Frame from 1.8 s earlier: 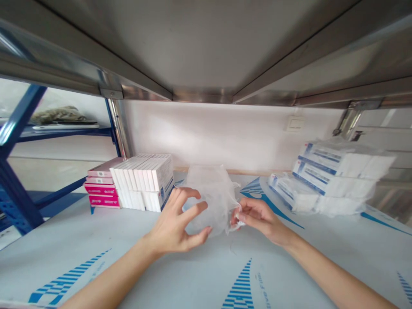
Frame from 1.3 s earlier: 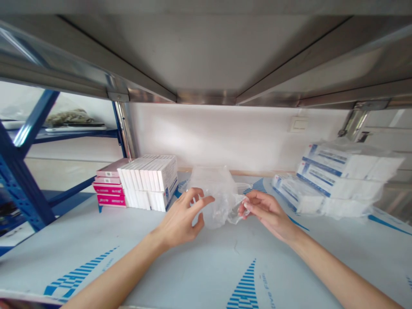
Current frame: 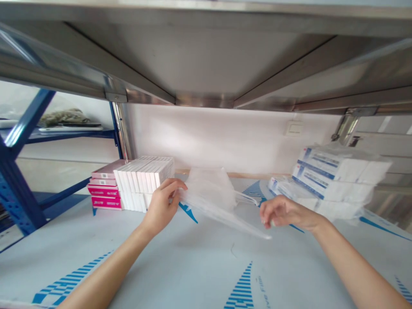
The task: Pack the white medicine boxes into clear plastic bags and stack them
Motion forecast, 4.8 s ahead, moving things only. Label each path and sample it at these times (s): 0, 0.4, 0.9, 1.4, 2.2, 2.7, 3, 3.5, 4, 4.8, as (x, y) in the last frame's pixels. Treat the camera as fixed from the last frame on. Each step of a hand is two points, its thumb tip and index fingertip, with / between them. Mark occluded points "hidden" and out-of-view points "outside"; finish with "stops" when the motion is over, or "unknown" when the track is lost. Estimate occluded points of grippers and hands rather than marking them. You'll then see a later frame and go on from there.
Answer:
clear plastic bag: (216, 209) (204, 217) (221, 213) (212, 176) (207, 188) (210, 185) stops
clear plastic bag: (288, 189) (288, 189) (288, 189) (288, 189) (288, 189) (288, 189) (288, 189) (285, 193) (284, 218) (222, 239)
bundle of white medicine boxes: (290, 191) (290, 191) (290, 191) (290, 191) (290, 191) (290, 191) (290, 191) (287, 197) (284, 223) (221, 243)
left hand: (179, 193)/(188, 191) (173, 186)/(188, 204) (198, 201)/(193, 178) (204, 161)/(194, 148) (204, 180)/(200, 173) (201, 171)/(201, 165) (222, 190)/(227, 180) (261, 243)/(268, 226) (245, 246)/(255, 222) (210, 227)/(210, 223)
right hand: (267, 216)/(265, 218) (236, 202)/(228, 187) (240, 196)/(240, 194) (228, 162)/(226, 156) (208, 182)/(211, 175) (226, 167)/(221, 165) (238, 182)/(235, 181) (281, 198)/(282, 185) (295, 227)/(282, 197) (223, 231)/(222, 225)

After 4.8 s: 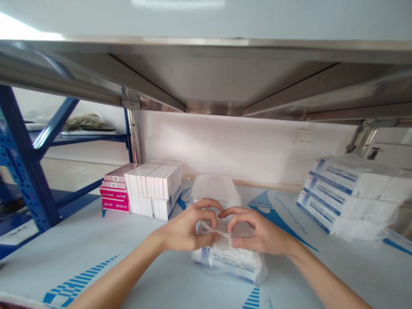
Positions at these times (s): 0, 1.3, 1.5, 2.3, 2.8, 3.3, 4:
clear plastic bag: (230, 253) (234, 242) (232, 247) (224, 247) (227, 253) (223, 251) (223, 251)
bundle of white medicine boxes: (229, 257) (229, 244) (229, 244) (229, 244) (228, 242) (228, 247) (241, 206)
left hand: (217, 238)/(217, 235) (204, 210)/(209, 214) (207, 213)/(208, 222) (198, 248)/(199, 253) (211, 264)/(210, 216) (202, 264)/(204, 215) (208, 237)/(200, 183)
right hand: (231, 245)/(229, 237) (275, 198)/(271, 207) (286, 207)/(290, 229) (253, 266)/(260, 283) (256, 274)/(240, 231) (248, 275)/(239, 219) (255, 209)/(244, 195)

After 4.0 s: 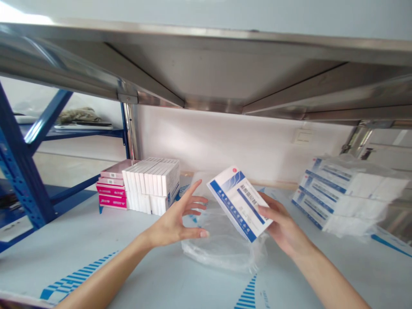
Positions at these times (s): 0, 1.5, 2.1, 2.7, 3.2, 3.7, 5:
clear plastic bag: (223, 245) (223, 245) (225, 239) (230, 240) (222, 241) (217, 241) (204, 217)
bundle of white medicine boxes: (239, 203) (134, 159) (139, 154) stops
left hand: (206, 234)/(199, 180) (138, 179)/(127, 157) (170, 209)/(177, 202) (217, 201)/(222, 187) (211, 212)/(208, 208) (192, 219)/(191, 221) (188, 186)/(182, 171)
right hand: (254, 207)/(243, 192) (110, 144)/(133, 147) (223, 217)/(222, 200) (220, 206)/(217, 192) (240, 204)/(242, 206) (262, 205)/(264, 207) (224, 236)/(220, 228)

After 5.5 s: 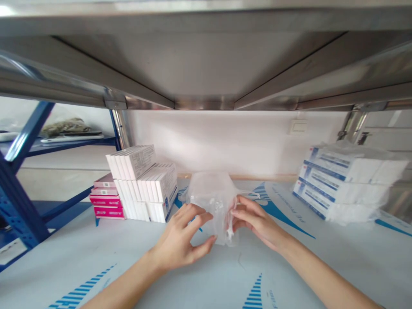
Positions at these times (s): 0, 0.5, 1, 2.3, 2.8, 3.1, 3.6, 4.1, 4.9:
clear plastic bag: (218, 219) (213, 218) (216, 216) (226, 211) (209, 215) (210, 208) (210, 182) (212, 188) (215, 193)
left hand: (212, 232)/(214, 219) (204, 223)/(205, 226) (202, 223)/(202, 229) (190, 210)/(186, 218) (188, 182)/(185, 165) (185, 188)/(191, 151) (193, 159)/(189, 156) (202, 175)/(199, 171) (213, 186)/(209, 178)
right hand: (230, 211)/(226, 209) (225, 214)/(237, 211) (239, 207)/(239, 200) (268, 213)/(256, 186) (231, 217)/(214, 179) (223, 183)/(217, 156) (231, 173)/(229, 168) (231, 183)/(225, 179) (215, 193)/(218, 182)

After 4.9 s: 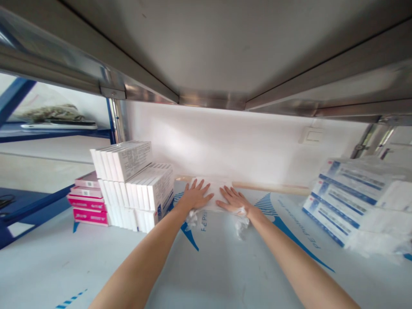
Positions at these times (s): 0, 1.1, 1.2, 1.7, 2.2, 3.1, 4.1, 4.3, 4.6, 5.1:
clear plastic bag: (367, 179) (367, 179) (367, 179) (372, 179) (331, 180) (227, 265) (228, 268) (230, 266) (232, 267) (239, 277)
bundle of white medicine boxes: (366, 183) (366, 183) (366, 183) (374, 184) (341, 185) (230, 285) (238, 304) stops
left hand: (215, 194)/(210, 184) (308, 262)/(311, 236) (331, 266)/(326, 236) (352, 252)/(340, 227) (302, 218)/(294, 196) (213, 297)/(226, 249) (212, 270)/(213, 269) (207, 265)/(212, 270) (199, 276)/(207, 279) outside
right hand: (216, 202)/(220, 189) (313, 242)/(298, 229) (346, 236)/(330, 222) (373, 191)/(376, 174) (349, 197)/(331, 180) (243, 268)/(229, 237) (237, 263)/(230, 263) (245, 255)/(240, 259) (252, 256)/(251, 250) (285, 302)/outside

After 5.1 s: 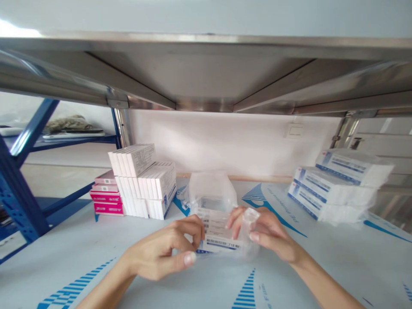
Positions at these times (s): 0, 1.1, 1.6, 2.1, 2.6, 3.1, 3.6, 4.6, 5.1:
clear plastic bag: (225, 230) (217, 245) (210, 241) (210, 241) (210, 241) (210, 241) (210, 241) (217, 244) (208, 254)
bundle of white medicine boxes: (219, 232) (217, 226) (215, 231) (219, 206) (203, 165) (157, 161) stops
left hand: (196, 260)/(182, 273) (205, 240)/(205, 206) (205, 259)/(201, 214) (201, 239)/(193, 188) (169, 198)/(173, 185) (124, 162)/(130, 152) (128, 166)/(128, 150) (195, 226)/(190, 236) (195, 223)/(198, 227)
right hand: (250, 234)/(248, 244) (229, 251)/(222, 218) (227, 260)/(218, 221) (229, 222)/(226, 192) (205, 157)/(204, 163) (141, 149)/(153, 153) (152, 151)/(161, 148) (239, 223)/(236, 216) (213, 238)/(208, 234)

